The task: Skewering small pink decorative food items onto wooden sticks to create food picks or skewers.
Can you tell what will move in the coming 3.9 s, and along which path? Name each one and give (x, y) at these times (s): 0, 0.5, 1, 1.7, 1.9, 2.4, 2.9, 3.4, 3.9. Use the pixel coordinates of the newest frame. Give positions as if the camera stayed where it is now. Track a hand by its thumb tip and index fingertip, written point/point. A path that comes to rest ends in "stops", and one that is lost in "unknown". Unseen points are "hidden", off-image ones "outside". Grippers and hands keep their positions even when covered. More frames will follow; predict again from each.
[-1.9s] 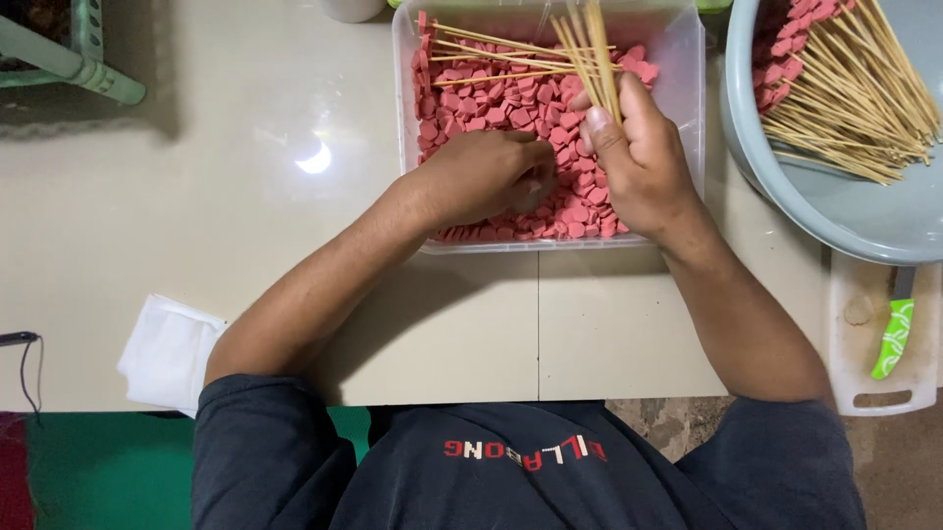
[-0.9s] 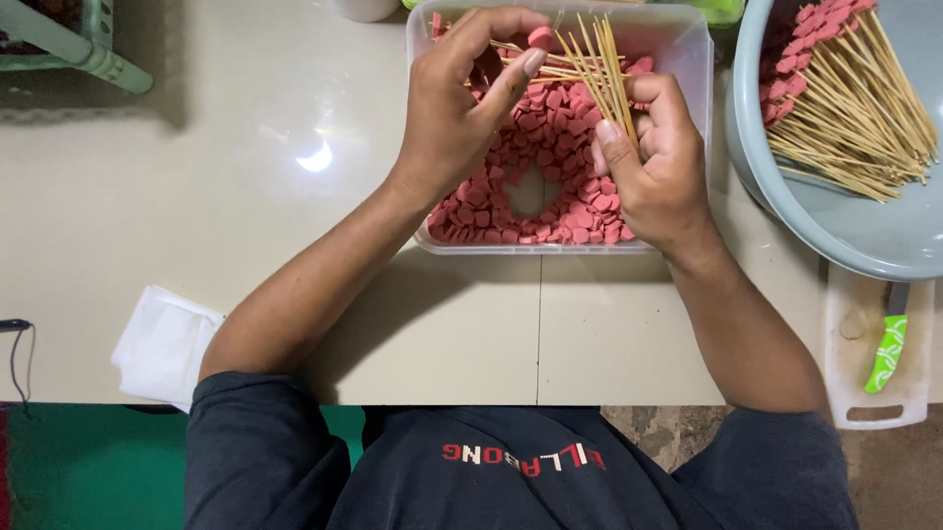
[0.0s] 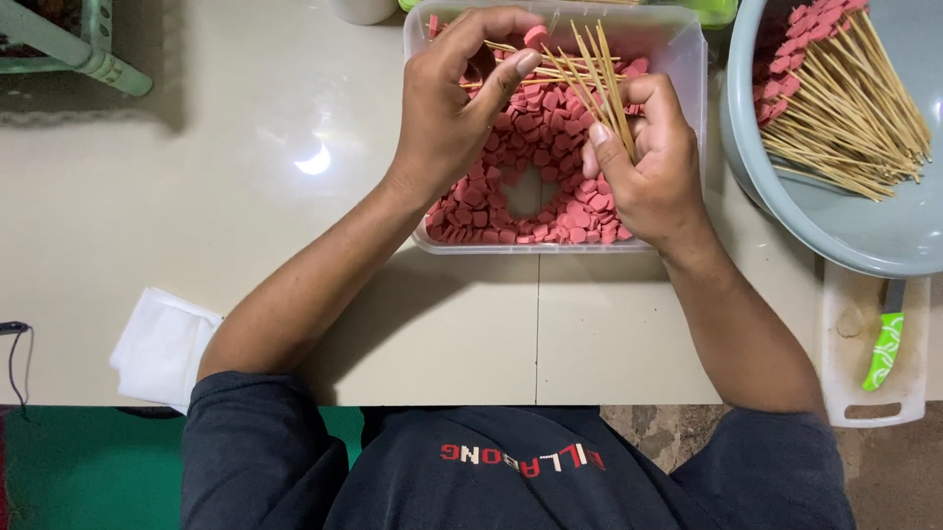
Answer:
bundle of wooden skewers: (610, 97) (612, 96) (618, 92) (608, 102) (609, 101) (612, 102) (610, 81) (502, 48) (479, 46)
pink food slice: (535, 35) (538, 37) (553, 38) (541, 45) (542, 45) (543, 52) (541, 46) (423, 24) (427, 29)
single wooden skewer: (575, 88) (575, 87) (589, 86) (574, 88) (574, 89) (580, 93) (574, 89) (468, 41) (461, 43)
left hand: (535, 50)/(539, 29) (538, 52)/(541, 29) (532, 52)/(552, 20) (536, 52)/(544, 51) (540, 55)/(546, 50) (525, 49)/(546, 25) (540, 200)/(548, 188) (538, 193)/(528, 182) (531, 191)/(524, 185)
right hand: (595, 123)/(605, 109) (594, 124)/(604, 110) (601, 118)/(612, 105) (595, 128)/(610, 116) (595, 128)/(610, 116) (596, 126)/(610, 113) (600, 114)/(597, 103) (529, 70)/(520, 57) (513, 70)/(512, 61)

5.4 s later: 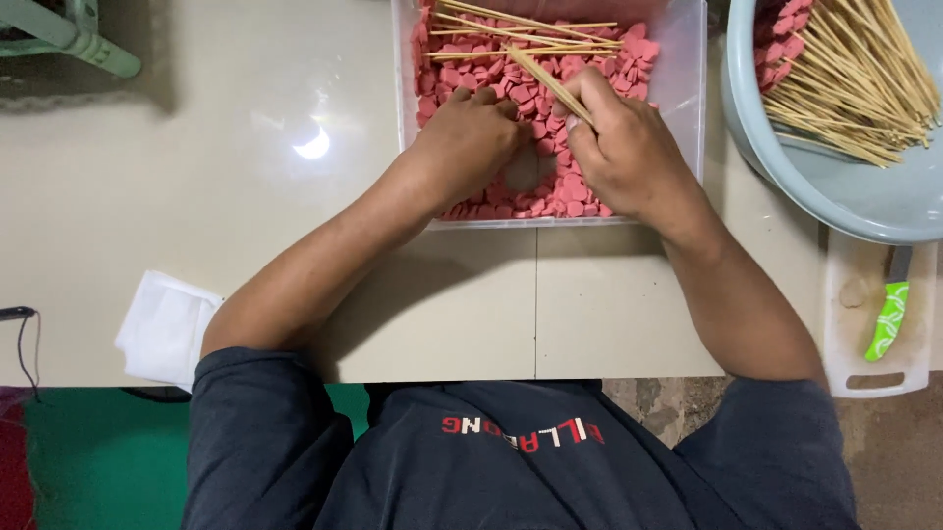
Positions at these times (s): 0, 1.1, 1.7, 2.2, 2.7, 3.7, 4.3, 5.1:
bundle of wooden skewers: (558, 91) (561, 86) (581, 61) (592, 55) (590, 56) (600, 43) stops
pink food slice: hidden hidden hidden (529, 13) (530, 9) (552, 1) stops
left hand: (506, 144)/(512, 142) (501, 149)/(516, 143) (536, 132)/(529, 124) (531, 28)/(533, 8) (531, 23)/(531, 7) (519, 34)/outside (521, 37)/outside (522, 41)/outside
right hand: (577, 117)/(568, 115) (568, 113)/(573, 106) (581, 94)/(577, 96) (588, 88)/(583, 80) (589, 87)/(584, 80) (596, 79)/(589, 70) (598, 80)/(599, 82) (598, 81)/(600, 80)

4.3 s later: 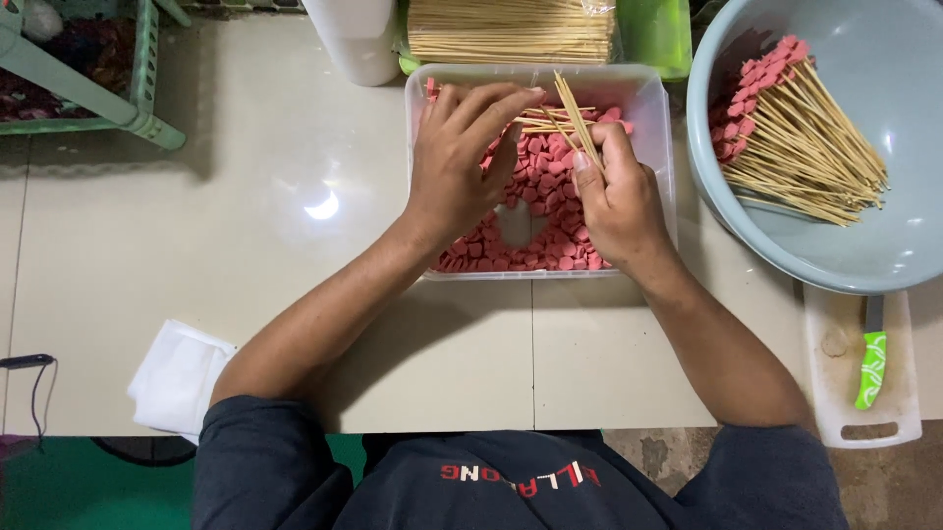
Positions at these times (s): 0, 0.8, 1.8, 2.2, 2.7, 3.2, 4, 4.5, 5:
bundle of wooden skewers: (579, 124) (579, 123) (557, 115) (473, 80) (451, 89) (458, 86) (519, 80) (552, 115) (575, 129)
pink food slice: (536, 93) (538, 96) (505, 106) (421, 89) (418, 98) (425, 93) hidden hidden hidden
single wooden skewer: (563, 134) (563, 133) (537, 133) (463, 101) (450, 108) (457, 105) hidden hidden hidden
left hand: (512, 122)/(540, 93) (513, 125)/(543, 96) (529, 229)/(524, 221) (529, 227)/(517, 223) (520, 229)/(510, 223) (517, 230)/(508, 224) (528, 223)/(519, 221) (532, 217)/(512, 219) (513, 206)/(512, 195)
right hand: (577, 155)/(579, 156) (578, 156)/(579, 155) (559, 142)/(549, 149) (488, 111)/(497, 111) (468, 104)/(481, 108) (476, 103)/(483, 104) (518, 106)/(511, 111) (550, 140)/(539, 156) (580, 158)/(573, 170)

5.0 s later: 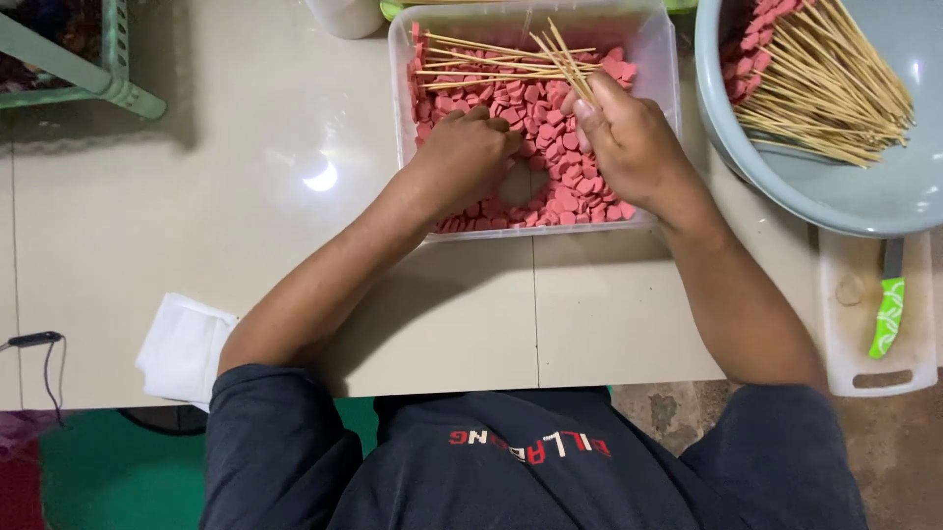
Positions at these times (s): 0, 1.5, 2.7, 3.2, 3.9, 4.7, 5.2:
bundle of wooden skewers: (572, 71) (562, 90) (576, 86) (586, 86) (579, 92) (588, 87) (590, 83)
left hand: (511, 162)/(509, 150) (505, 177)/(530, 157) (520, 83)/(524, 59) (514, 57)/(513, 48) (517, 58)/(513, 47) (517, 62)/(519, 31) (512, 64)/(523, 30)
right hand: (578, 103)/(571, 116) (569, 117)/(579, 128) (578, 109)/(583, 107) (579, 105)/(582, 94) stops

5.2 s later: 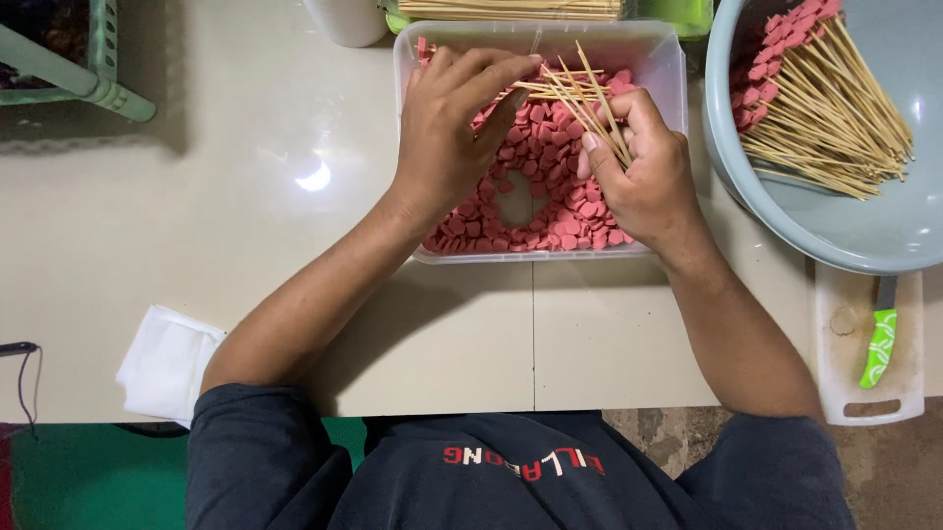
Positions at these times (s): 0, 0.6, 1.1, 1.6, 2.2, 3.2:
bundle of wooden skewers: (600, 113) (603, 110) (602, 109) (602, 108) (598, 88) (455, 44)
pink food slice: (535, 68) (540, 63) (542, 63) (543, 65) (537, 62) (408, 52)
single wooden skewer: (572, 103) (574, 101) (573, 100) (575, 99) (568, 104) (450, 60)
left hand: (521, 90)/(535, 58) (529, 94)/(541, 58) (528, 92)/(545, 66) (530, 94)/(545, 64) (529, 205)/(535, 182) (524, 202)/(517, 191)
right hand: (587, 135)/(595, 130) (593, 133)/(592, 124) (592, 135)/(598, 129) (591, 134)/(596, 126) (592, 121)/(580, 113) (477, 62)/(473, 54)

